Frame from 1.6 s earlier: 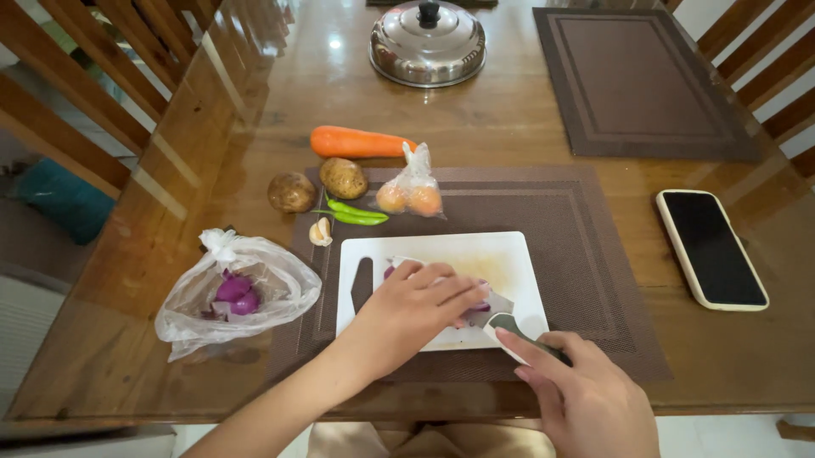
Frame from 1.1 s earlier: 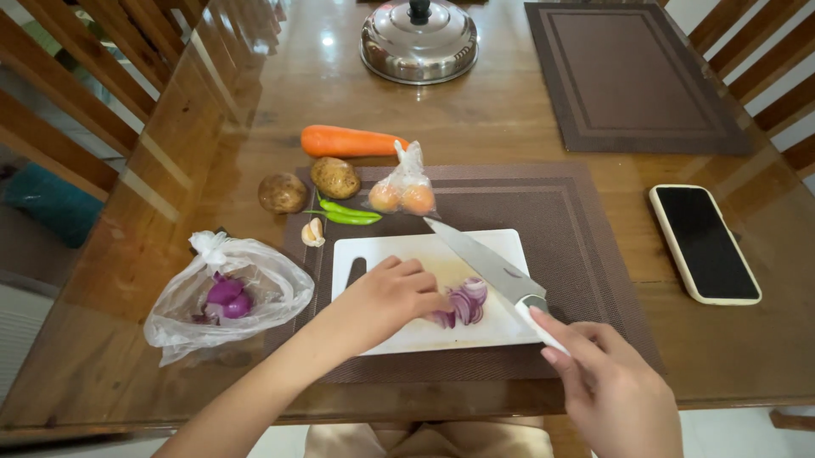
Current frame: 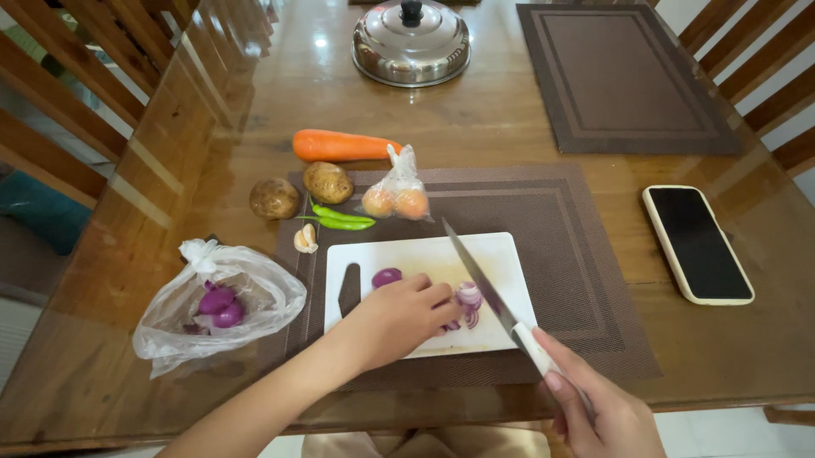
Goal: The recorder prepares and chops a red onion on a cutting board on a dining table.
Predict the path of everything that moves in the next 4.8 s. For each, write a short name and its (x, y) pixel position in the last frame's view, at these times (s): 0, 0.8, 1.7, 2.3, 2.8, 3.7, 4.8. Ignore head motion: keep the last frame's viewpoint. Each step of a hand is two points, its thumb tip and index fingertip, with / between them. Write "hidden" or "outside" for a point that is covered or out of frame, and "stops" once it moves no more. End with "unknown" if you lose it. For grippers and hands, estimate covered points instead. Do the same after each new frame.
kitchen knife with white and grey handle: (504, 316) (500, 320) (495, 321) (488, 330) (492, 325) (476, 328) (470, 324)
left hand: (438, 335)/(450, 315) (437, 318)/(454, 288) (436, 319)/(434, 308) (437, 329)/(429, 296) (439, 332)/(435, 295) (439, 324)/(439, 304) (438, 322)/(434, 307)
right hand: (547, 378)/(544, 337) (540, 358)/(533, 326) (532, 365)/(524, 326) (523, 371)/(515, 335) (529, 368)/(520, 331) (509, 381)/(502, 334) (497, 383)/(490, 324)

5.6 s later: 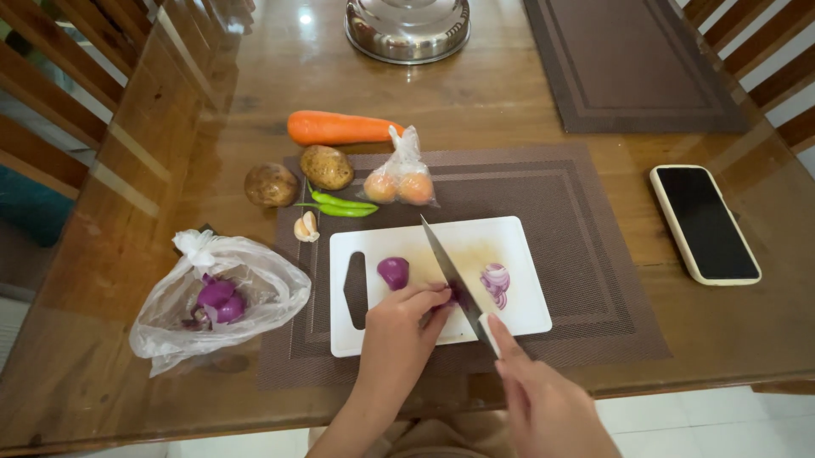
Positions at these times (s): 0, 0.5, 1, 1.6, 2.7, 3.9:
kitchen knife with white and grey handle: (475, 313) (474, 311) (469, 311) (476, 315) (463, 306) (459, 304)
right hand: (498, 372)/(492, 313) (498, 368)/(492, 309) (487, 372)/(482, 312) (504, 376)/(495, 314) (482, 353)/(479, 303) (482, 357)/(475, 305)

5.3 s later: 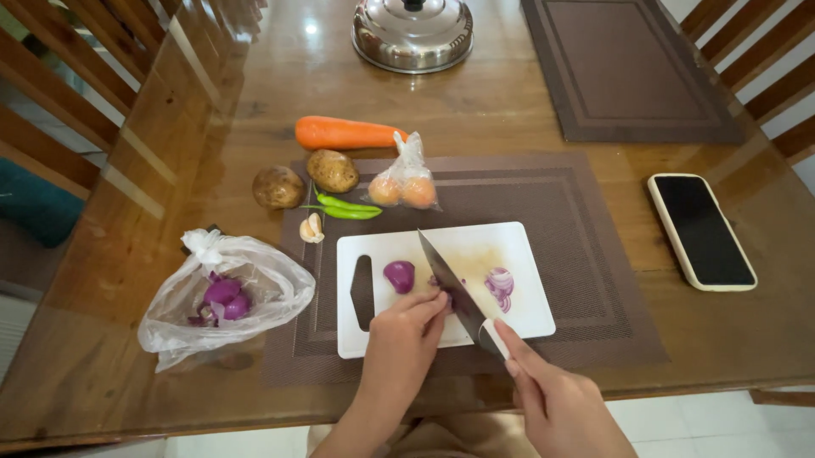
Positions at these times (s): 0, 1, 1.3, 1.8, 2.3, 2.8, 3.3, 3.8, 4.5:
kitchen knife with white and grey handle: (476, 322) (470, 317) (474, 318) (468, 322) (476, 317) (461, 316) (475, 328) (486, 328) (481, 327)
left hand: (444, 310)/(445, 297) (444, 312)/(441, 299) (445, 310)/(439, 300) (443, 311)/(439, 302) (438, 309)/(435, 300) (439, 310)/(439, 302) (442, 310)/(434, 302) (441, 293)/(432, 284) (448, 312)/(440, 304)
right hand: (507, 372)/(497, 316) (500, 365)/(492, 311) (507, 372)/(498, 315) (493, 377)/(487, 318) (507, 372)/(499, 317) (491, 371)/(480, 313) (513, 375)/(501, 325) (522, 377)/(512, 326) (516, 381)/(507, 330)

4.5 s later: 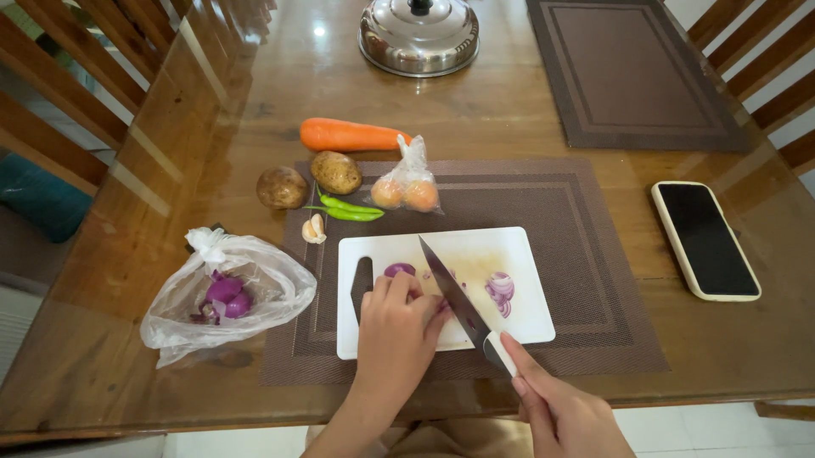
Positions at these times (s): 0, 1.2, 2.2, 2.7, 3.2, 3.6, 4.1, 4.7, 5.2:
kitchen knife with white and grey handle: (480, 329) (468, 324) (456, 318) (457, 321) (458, 323) (473, 318) (465, 317) (459, 317) (475, 309)
left hand: (447, 314)/(439, 305) (441, 310)/(434, 307) (437, 317)/(434, 314) (435, 316)/(434, 311) (435, 318)/(432, 314) (433, 316)/(431, 307) (444, 315)/(441, 307) (429, 310)/(426, 305) (420, 304)/(417, 285)
right hand: (514, 384)/(506, 333) (501, 376)/(492, 321) (485, 368)/(475, 313) (499, 377)/(482, 317) (492, 373)/(477, 318) (506, 367)/(495, 314) (501, 371)/(486, 315) (496, 369)/(481, 314) (507, 361)/(499, 306)

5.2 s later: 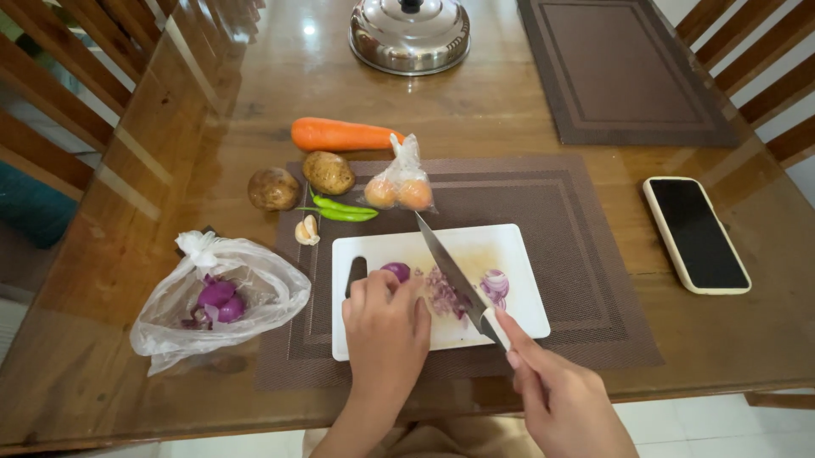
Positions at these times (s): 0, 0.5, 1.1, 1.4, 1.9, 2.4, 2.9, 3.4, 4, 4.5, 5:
kitchen knife with white and grey handle: (478, 309) (478, 305) (476, 307) (478, 305) (477, 301) (487, 293) (497, 298) (485, 308) (483, 311) (528, 319) (542, 318)
left hand: (422, 305)/(419, 286) (458, 326)/(439, 304) (445, 315)/(440, 304) (455, 309)/(455, 296) (459, 317)/(456, 306) (483, 332)/(471, 276) (480, 327)/(442, 272) (491, 363)/(497, 292) (501, 372)/(503, 290) (501, 358)/(496, 283) (501, 352)/(495, 281)
right hand: (510, 361)/(501, 305) (513, 352)/(501, 296) (505, 351)/(495, 299) (508, 349)/(501, 299) (506, 345)/(498, 298) (524, 338)/(514, 300) (539, 355)/(526, 297) (518, 356)/(556, 320) (524, 366)/(562, 339) (578, 378)/(608, 344) (589, 368)/(596, 334)

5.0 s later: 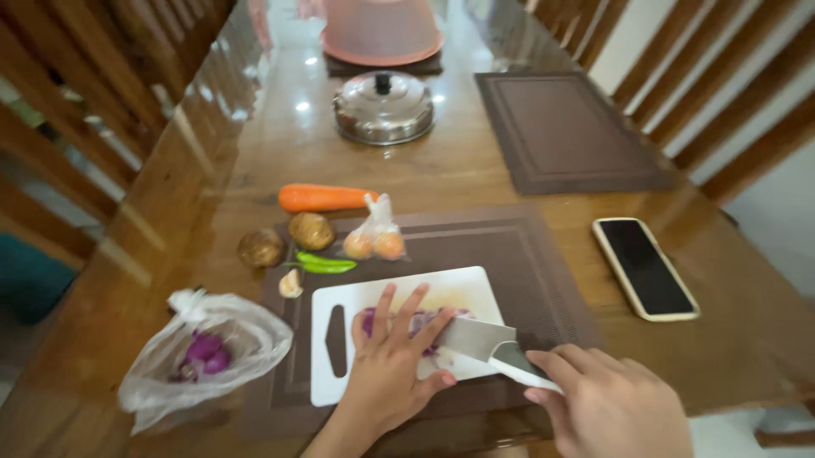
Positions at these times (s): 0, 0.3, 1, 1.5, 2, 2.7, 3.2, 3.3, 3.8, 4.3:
kitchen knife with white and grey handle: (494, 346) (515, 351) (516, 323) (460, 352) (487, 320) (494, 330) (493, 339) (489, 351) (506, 349) (512, 348)
left hand: (458, 379)/(449, 313) (457, 374)/(446, 316) (373, 293)/(411, 287) (336, 302)/(409, 297) (368, 309)/(403, 306) (387, 344)/(385, 310) (389, 330)/(393, 302) (419, 346)/(425, 308) (399, 340)/(396, 317) (399, 319)/(397, 300)
right hand: (537, 389)/(542, 357) (554, 393)/(557, 366) (544, 373)/(559, 347) (486, 403)/(493, 379) (517, 368)/(526, 338) (530, 377)/(530, 348) (556, 342)/(544, 341) (554, 351)/(539, 354) (566, 356)/(564, 353) (564, 360)/(567, 358)

